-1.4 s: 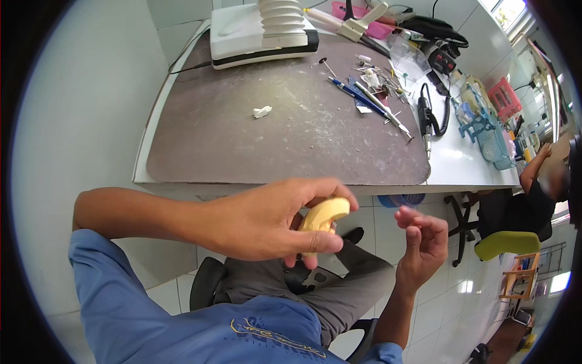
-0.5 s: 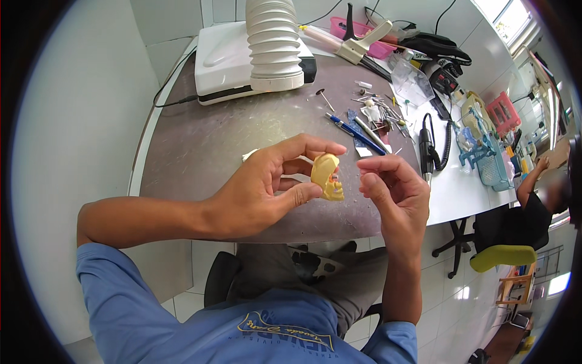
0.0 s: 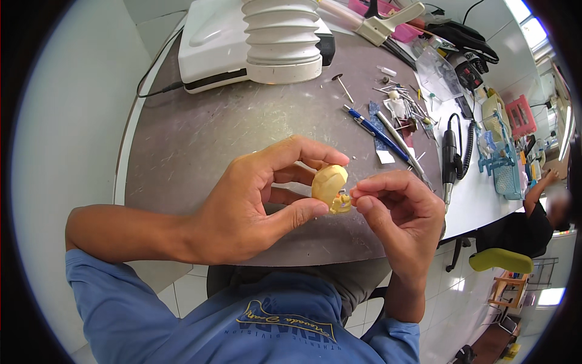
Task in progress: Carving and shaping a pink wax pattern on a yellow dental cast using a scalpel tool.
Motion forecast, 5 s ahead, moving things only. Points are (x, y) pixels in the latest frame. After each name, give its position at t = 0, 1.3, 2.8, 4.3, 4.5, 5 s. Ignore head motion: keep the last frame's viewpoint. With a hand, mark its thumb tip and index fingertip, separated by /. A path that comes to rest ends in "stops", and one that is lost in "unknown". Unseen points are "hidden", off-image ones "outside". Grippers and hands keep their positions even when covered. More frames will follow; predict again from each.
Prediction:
yellow dental cast: (331, 188) (333, 194) (332, 192) (332, 202) (331, 201) (328, 191)
left hand: (322, 214)/(341, 160) (323, 221)/(345, 168) (323, 221)/(345, 159) (325, 238)/(346, 164) (324, 236)/(344, 164) (321, 221)/(333, 160)
right hand: (360, 201)/(362, 183) (354, 206)/(356, 188) (347, 197)/(347, 181) (351, 206)/(342, 200) (348, 205)/(343, 199) (352, 206)/(349, 170)

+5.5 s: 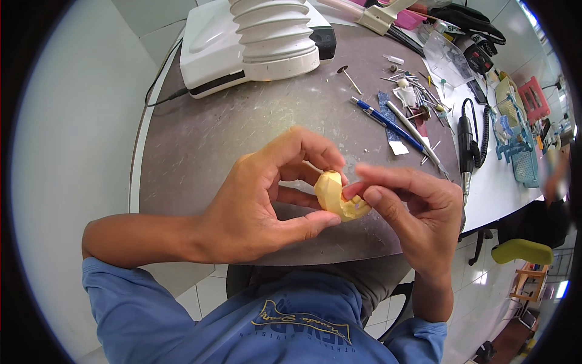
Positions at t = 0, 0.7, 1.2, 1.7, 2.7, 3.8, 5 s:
yellow dental cast: (338, 197) (316, 210) (315, 211) (317, 211) (315, 212) (320, 213) (311, 223)
pink wax strip: (354, 189) (316, 203) (316, 201) (318, 200) (323, 206) (325, 209) hidden
left hand: (331, 220)/(343, 162) (302, 204)/(308, 199) (308, 206)/(305, 205) (303, 205)/(307, 199) (304, 210)/(311, 204) (304, 227)/(314, 213) (319, 236)/(308, 196)
right hand: (363, 198)/(360, 164) (341, 210)/(342, 198) (339, 214)/(338, 201) (337, 219)/(323, 202) (339, 216)/(328, 198) (340, 220)/(334, 210) (338, 221)/(334, 219)

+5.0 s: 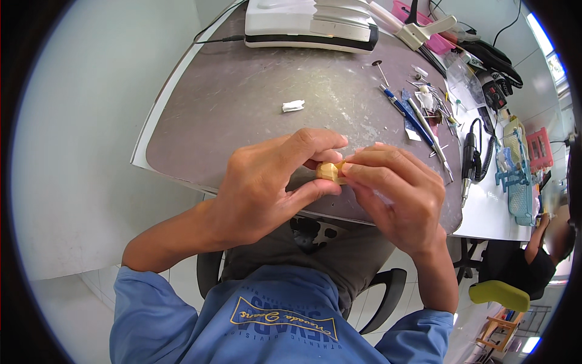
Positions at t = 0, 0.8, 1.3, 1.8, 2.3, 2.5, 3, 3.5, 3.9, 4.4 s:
yellow dental cast: (330, 172) (350, 168) (351, 170) (352, 173) (346, 172) (346, 173) (348, 183) (350, 179) (346, 171) (345, 166)
silver scalpel: (433, 137) (433, 137) (461, 136) (421, 209) (390, 193) (390, 190) (389, 200) (390, 192) (380, 197) (378, 193)
pink wax strip: hidden (349, 167) (346, 175) (343, 183) (342, 184) (341, 186) (343, 203) (341, 194) (340, 186) hidden
left hand: (334, 189)/(337, 139) (333, 195)/(346, 167) (326, 195)/(349, 182) (327, 189)/(342, 154) (331, 189)/(345, 143) (333, 194)/(344, 152) (331, 208)/(336, 191) (334, 201)/(341, 187) (333, 189)/(340, 176) (334, 195)/(343, 172)
right hand: (354, 180)/(354, 170) (447, 146)/(445, 133) (464, 148)/(466, 133) (390, 214)/(403, 198) (357, 190)/(367, 169) (357, 190)/(368, 171) (353, 206)/(365, 185) (352, 198)/(369, 179) (352, 191)/(357, 173) (353, 185)/(358, 170)

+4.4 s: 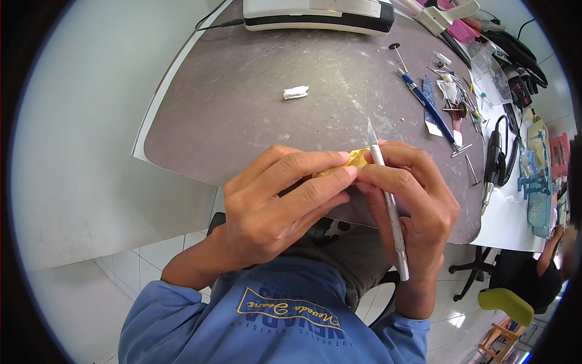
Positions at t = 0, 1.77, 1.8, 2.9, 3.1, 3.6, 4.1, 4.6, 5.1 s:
yellow dental cast: (353, 163) (357, 166) (358, 167) (360, 167) (360, 164) (359, 164) (355, 170) (341, 173) (344, 176)
silver scalpel: (388, 198) (385, 247) (386, 248) (419, 183) (410, 145) (262, 99) (407, 105) (397, 197) (405, 198)
pink wax strip: hidden (355, 183) (356, 183) hidden hidden hidden (338, 177) (337, 179) (338, 183)
left hand: (340, 195)/(349, 171) (337, 195)/(350, 183) (338, 195)/(351, 184) (339, 197)/(355, 177) (340, 198)/(361, 181) (353, 194)/(363, 186) (339, 186)/(346, 126) (330, 185)/(336, 127) (334, 189)/(337, 134)
right hand: (361, 185)/(367, 169) (365, 228)/(378, 223) (367, 229)/(378, 224) (375, 183)/(380, 166) (365, 140)/(368, 124) (249, 104)/(243, 96) (332, 130)/(360, 98) (358, 202)/(355, 177) (352, 203)/(366, 165)

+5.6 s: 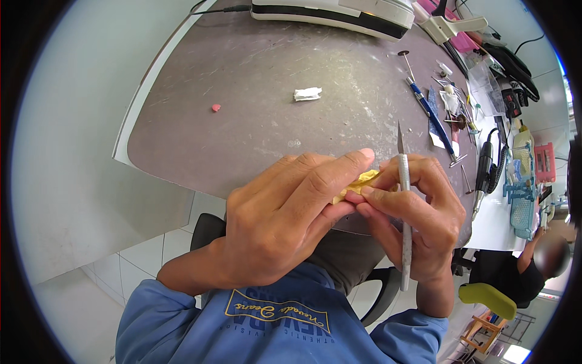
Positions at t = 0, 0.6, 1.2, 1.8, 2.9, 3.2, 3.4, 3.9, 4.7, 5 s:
yellow dental cast: (358, 184) (369, 184) (363, 182) (360, 182) (359, 172) (360, 166) stops
silver scalpel: (406, 206) (415, 209) (405, 210) (416, 201) (445, 295) (409, 249) (419, 238) (399, 244) (386, 240) (387, 238)
pink wax strip: (355, 197) (360, 195) (355, 192) (357, 188) (363, 182) (364, 170) (362, 162) (363, 175) stops
left hand: (349, 202)/(362, 152) (351, 199)/(358, 176) (345, 197)/(351, 175) (347, 195)/(355, 166) (358, 203)/(365, 162) (348, 195)/(358, 159) (344, 188)/(354, 156) (345, 194)/(353, 166) (353, 195)/(353, 173) (351, 194)/(356, 174)
right hand: (359, 211)/(368, 195) (364, 209)/(380, 187) (360, 209)/(368, 191) (370, 195)/(384, 173) (433, 297)/(446, 266) (389, 238)/(417, 231) (399, 227)/(421, 214) (374, 230)/(402, 220) (367, 224)/(385, 225) (369, 225)/(384, 225)

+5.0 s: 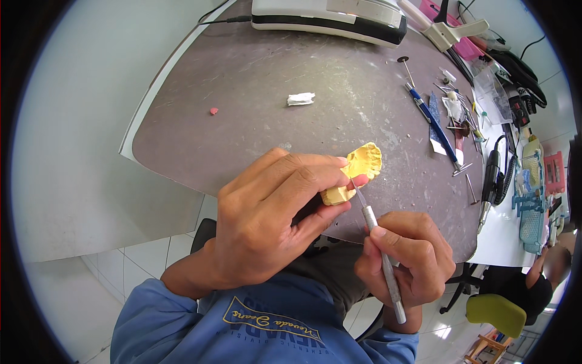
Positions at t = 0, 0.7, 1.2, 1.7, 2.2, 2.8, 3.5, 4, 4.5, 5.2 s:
yellow dental cast: (356, 171) (360, 166) (361, 167) (360, 168) (356, 170) (356, 172) (361, 166) (363, 167) (361, 169) (366, 160)
silver scalpel: (380, 248) (392, 239) (388, 240) (387, 240) (400, 255) (380, 252) (380, 252) (379, 254) (419, 236) (404, 203)
left hand: (344, 200)/(345, 177) (340, 201)/(350, 174) (338, 203)/(346, 177) (334, 201)/(345, 176) (340, 200)/(345, 167) (342, 201)/(337, 164) (344, 202)/(343, 183) (347, 200)/(348, 187) (349, 201)/(348, 179) (349, 203)/(351, 175)
right hand: (363, 234)/(376, 232) (369, 227)/(392, 220) (362, 229)/(385, 219) (369, 231)/(384, 221) (372, 250)/(405, 241) (358, 242)/(377, 235) (360, 241)/(373, 231) (359, 243)/(376, 235) (377, 230)/(394, 207) (376, 199)/(376, 181)

